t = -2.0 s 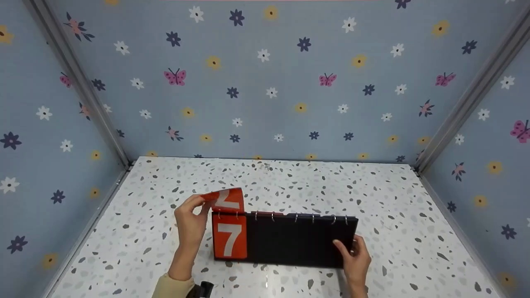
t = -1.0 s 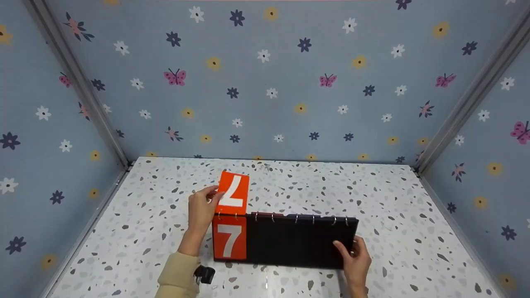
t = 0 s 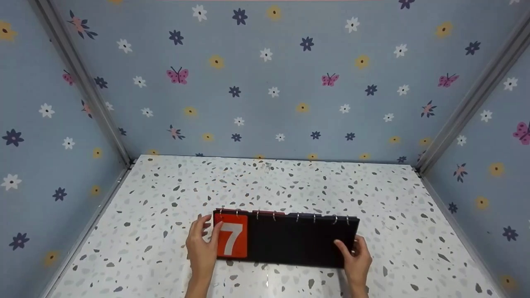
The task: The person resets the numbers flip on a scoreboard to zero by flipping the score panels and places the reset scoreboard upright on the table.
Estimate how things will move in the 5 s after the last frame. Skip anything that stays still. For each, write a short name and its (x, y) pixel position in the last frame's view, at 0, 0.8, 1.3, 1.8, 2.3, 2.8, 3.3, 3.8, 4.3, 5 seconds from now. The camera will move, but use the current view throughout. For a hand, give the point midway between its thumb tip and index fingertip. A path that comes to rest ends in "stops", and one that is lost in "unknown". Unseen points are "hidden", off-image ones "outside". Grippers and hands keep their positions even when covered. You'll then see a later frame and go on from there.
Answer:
left hand: (212, 215) (216, 229) (215, 231) (213, 235) (204, 228) (205, 206) (214, 184) (218, 180) (217, 182) (206, 207)

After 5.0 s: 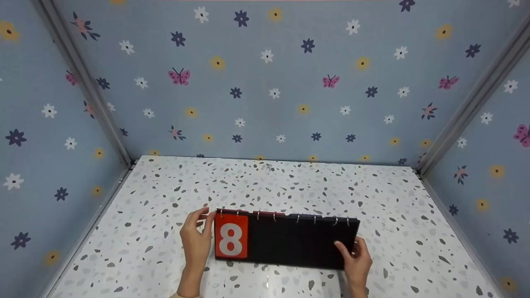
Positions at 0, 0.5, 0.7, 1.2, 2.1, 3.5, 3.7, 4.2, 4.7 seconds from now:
left hand: (207, 207) (215, 225) (216, 227) (215, 228) (207, 229) (217, 181) (217, 183) (208, 195) (210, 217)

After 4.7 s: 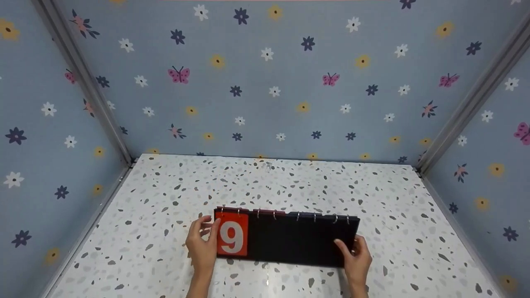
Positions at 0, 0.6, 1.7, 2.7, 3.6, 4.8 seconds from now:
left hand: (210, 215) (216, 226) (215, 231) (211, 195) (219, 180) (216, 216)

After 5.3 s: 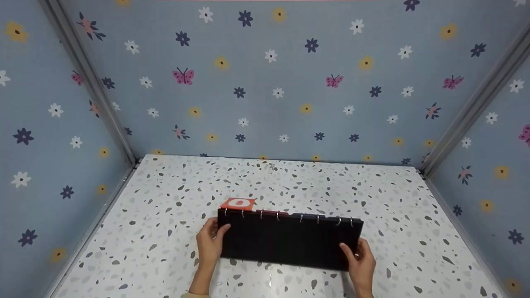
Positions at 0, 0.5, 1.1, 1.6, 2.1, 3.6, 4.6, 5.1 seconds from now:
left hand: (221, 218) (225, 197) (237, 197) (295, 257) (315, 262) (258, 267) unknown
right hand: (339, 236) (334, 253) (317, 274) (334, 262) (332, 262) outside (337, 204) (327, 192)

